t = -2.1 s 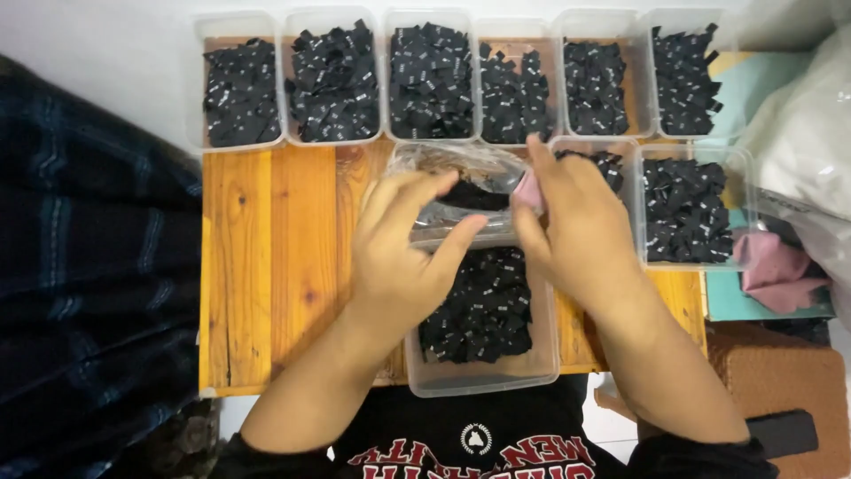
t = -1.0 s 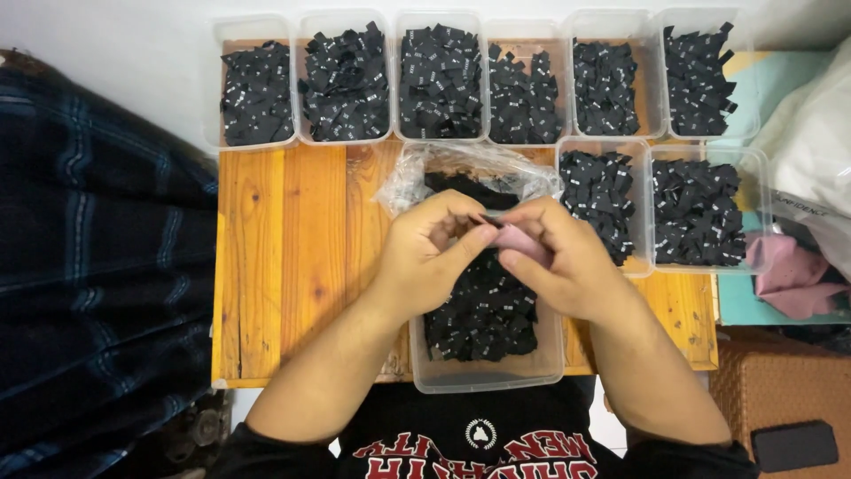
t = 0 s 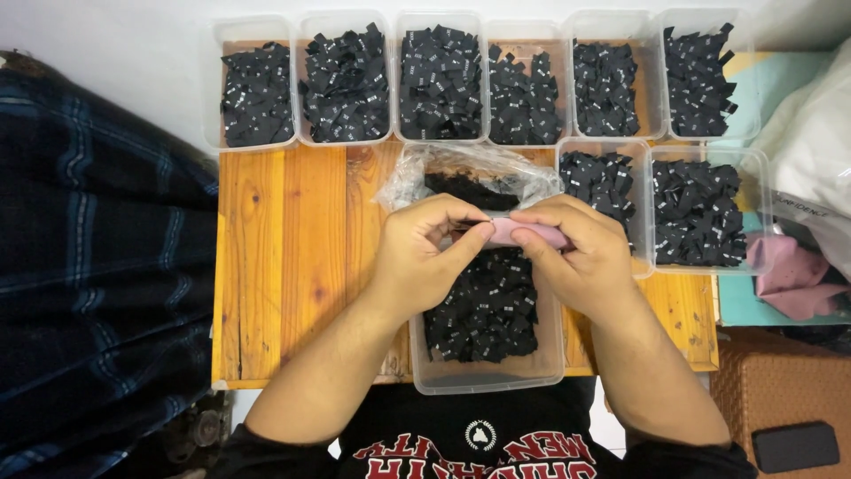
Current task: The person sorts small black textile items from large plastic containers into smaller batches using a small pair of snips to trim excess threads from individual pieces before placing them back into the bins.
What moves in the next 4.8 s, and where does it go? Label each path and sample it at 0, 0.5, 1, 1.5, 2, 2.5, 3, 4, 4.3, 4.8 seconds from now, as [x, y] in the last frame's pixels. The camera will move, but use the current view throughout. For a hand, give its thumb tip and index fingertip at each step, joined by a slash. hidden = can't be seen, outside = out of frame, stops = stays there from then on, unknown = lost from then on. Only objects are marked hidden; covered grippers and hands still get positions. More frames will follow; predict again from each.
pink-handled thread snips: [513, 232] [523, 229] [521, 230] [522, 233] [530, 242] [561, 209] [562, 216] [540, 231] [546, 227] [569, 238]
square clear tub of black labels: [487, 313] [487, 313] [487, 313] [487, 313] [487, 313] [487, 313] [479, 313] [479, 328] [487, 320] [489, 340]
left hand: [489, 225]/[489, 217] [486, 221]/[489, 214] [487, 221]/[490, 215] [492, 225]/[493, 217] [510, 236]/[510, 229] [445, 258]/[456, 266] [445, 276]/[446, 291] [453, 283]/[455, 290] [448, 283]/[448, 302] [458, 300]/[478, 272]
right hand: [514, 228]/[513, 216] [512, 243]/[523, 198] [507, 240]/[516, 202] [512, 238]/[516, 220] [510, 256]/[505, 237] [539, 211]/[541, 187] [530, 218]/[535, 200] [520, 246]/[535, 218] [533, 241]/[540, 209] [528, 260]/[542, 221]

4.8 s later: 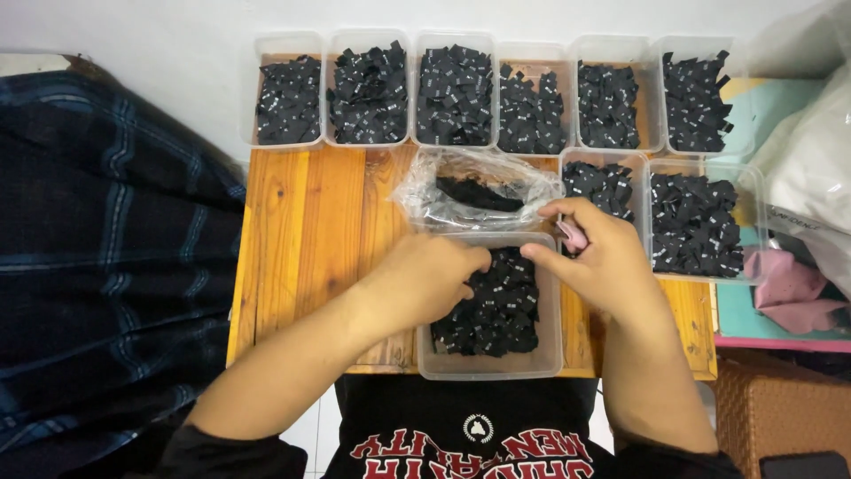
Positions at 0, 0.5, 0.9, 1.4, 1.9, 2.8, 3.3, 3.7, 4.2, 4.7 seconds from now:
pink-handled thread snips: [570, 233] [559, 257] [538, 266] [574, 229] [616, 205] [618, 206] [615, 206] [589, 192] [564, 199] [569, 202]
small black fabric label: hidden [484, 259] [492, 261] [510, 236] [543, 210] [544, 206] [544, 208] [522, 186] stops
left hand: [463, 291]/[484, 266] [485, 270]/[491, 244] [495, 274]/[504, 237] [507, 277]/[503, 237] [530, 221]/[537, 221] [543, 212]/[542, 192] [538, 210]/[541, 194] [515, 187]/[523, 173] [511, 188]/[516, 173] [513, 198]/[521, 172]
right hand: [531, 254]/[545, 216] [513, 265]/[513, 240] [499, 266]/[497, 255] [517, 232]/[520, 225] [546, 207]/[550, 198] [543, 211]/[549, 202] [546, 204]/[549, 198] [614, 175]/[548, 175] [570, 206]/[546, 163] [559, 206]/[546, 169]

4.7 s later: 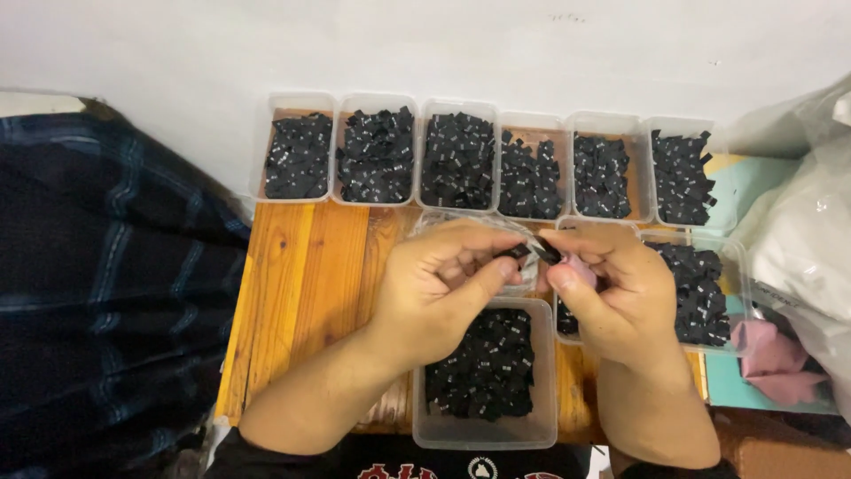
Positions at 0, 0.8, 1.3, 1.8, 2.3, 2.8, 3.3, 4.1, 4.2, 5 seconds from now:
pink-handled thread snips: [566, 263] [628, 251] [624, 240] [626, 253] [613, 248] [583, 247] [577, 252] [585, 241] [587, 241] [602, 249]
small black fabric label: [519, 251] [562, 248] [554, 239] [553, 244] [546, 241] [536, 236] [543, 238] [548, 230] [548, 234] [550, 242]
left hand: [515, 261]/[523, 237] [564, 257]/[572, 218] [545, 247]/[552, 224] [545, 251]/[549, 238] [548, 249]/[552, 233] [529, 237]/[534, 231] [537, 242]/[543, 231] [538, 238]/[548, 220] [542, 242]/[547, 226] [547, 249]/[549, 238]
right hand: [557, 268]/[545, 231] [566, 238]/[567, 223] [577, 231]/[569, 227] [575, 240]/[574, 238] [569, 242]/[562, 236] [578, 257]/[549, 225] [569, 255]/[541, 262] [575, 245]/[580, 217] [578, 249]/[581, 212] [559, 243]/[560, 232]

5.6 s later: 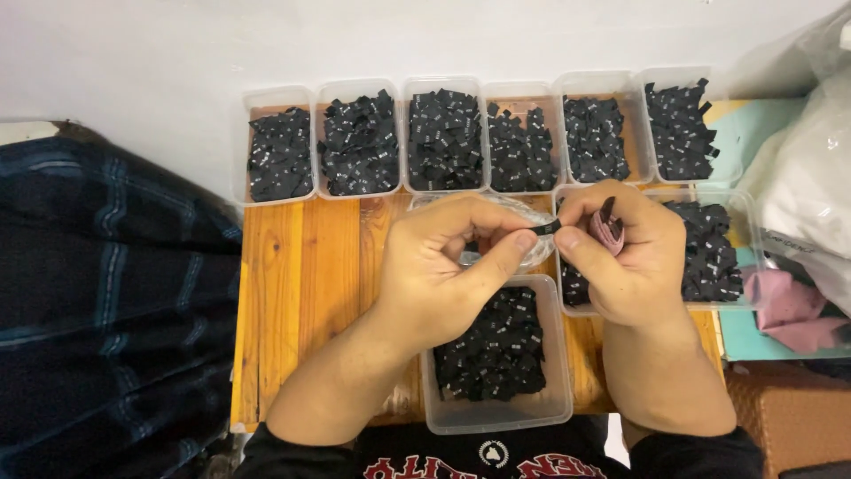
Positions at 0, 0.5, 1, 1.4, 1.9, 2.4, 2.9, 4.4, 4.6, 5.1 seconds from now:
pink-handled thread snips: [608, 229] [605, 231] [612, 230] [592, 235] [602, 244] [600, 257] [590, 264] [584, 265] [584, 265] [593, 260]
small black fabric label: [545, 229] [545, 234] [541, 228] [534, 230] [525, 232] [536, 238] [538, 247] stops
left hand: [531, 237]/[532, 236] [532, 240]/[531, 238] [537, 242]/[523, 193] [533, 237]/[526, 226] [520, 238]/[522, 223] [532, 241]/[530, 233] [533, 249]/[535, 248] [528, 254]/[529, 258] stops
right hand: [561, 228]/[567, 229] [557, 233]/[561, 232] [559, 229]/[561, 223] [544, 234]/[547, 230] [591, 257]/[588, 213] [572, 260]/[577, 225] [556, 263]/[566, 231] [544, 268]/[553, 234] [546, 265]/[553, 235] [555, 254]/[560, 232]

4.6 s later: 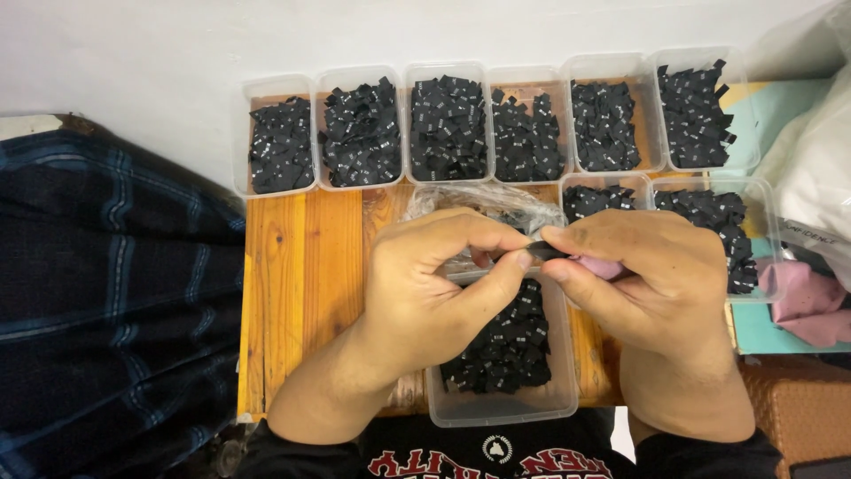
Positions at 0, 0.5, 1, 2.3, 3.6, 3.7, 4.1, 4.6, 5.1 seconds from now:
pink-handled thread snips: [585, 262] [596, 257] [600, 253] [623, 244] [731, 200] [743, 201] [743, 203] [756, 197] [767, 196]
small black fabric label: [529, 247] [532, 249] [525, 231] [551, 240] hidden hidden hidden hidden hidden
left hand: [524, 250]/[527, 256] [526, 249]/[528, 256] [520, 240]/[527, 222] [544, 247]/[537, 236] [372, 147]/[382, 106] [423, 202]/[458, 212] [507, 327]/[512, 344] [521, 319]/[519, 342] [500, 300]/[528, 313]
right hand: [545, 261]/[553, 231] [555, 250]/[561, 227] [561, 251]/[575, 221] [562, 239]/[567, 243] [666, 190]/[661, 167] [680, 192]/[673, 166] [680, 189]/[670, 166] [698, 180]/[681, 171] [711, 182]/[694, 176]

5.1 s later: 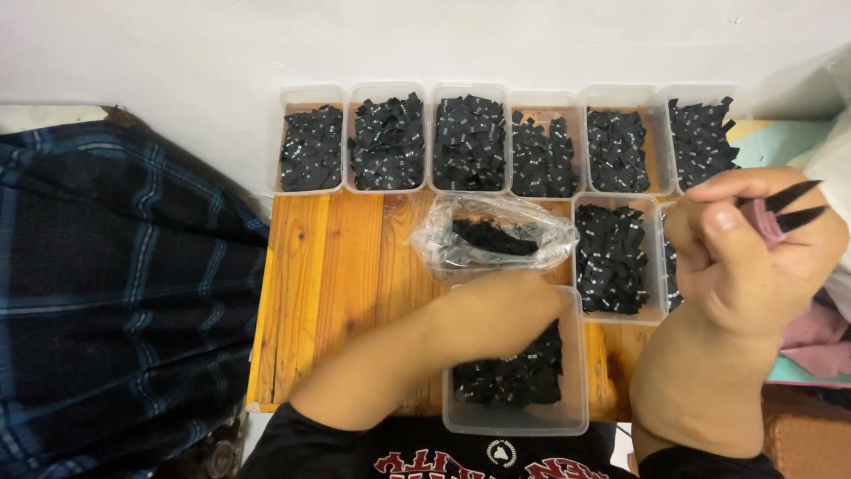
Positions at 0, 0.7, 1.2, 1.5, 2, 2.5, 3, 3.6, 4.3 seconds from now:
pink-handled thread snips: [769, 218] [604, 247] [608, 244] [607, 241] [612, 240] [615, 235] [614, 245] [634, 236] [642, 235]
small black fabric label: hidden [552, 239] [546, 235] [543, 231] [552, 231] [554, 227] [553, 219] [564, 229] [565, 234]
left hand: [511, 308]/[537, 324] [551, 239]/[539, 228] [553, 250]/[549, 226] [541, 234]/[541, 229] [543, 234]/[544, 229] [545, 229]/[548, 220] [544, 218]/[545, 206] [553, 231]/[555, 218] [550, 238]/[550, 234]
right hand: [718, 203]/[702, 198] [544, 251]/[555, 247] [546, 245]/[561, 255] [547, 244]/[557, 253] [549, 242]/[561, 238] [556, 236]/[566, 233] [571, 221]/[560, 221] [575, 232]/[579, 222] [583, 227]/[586, 229]

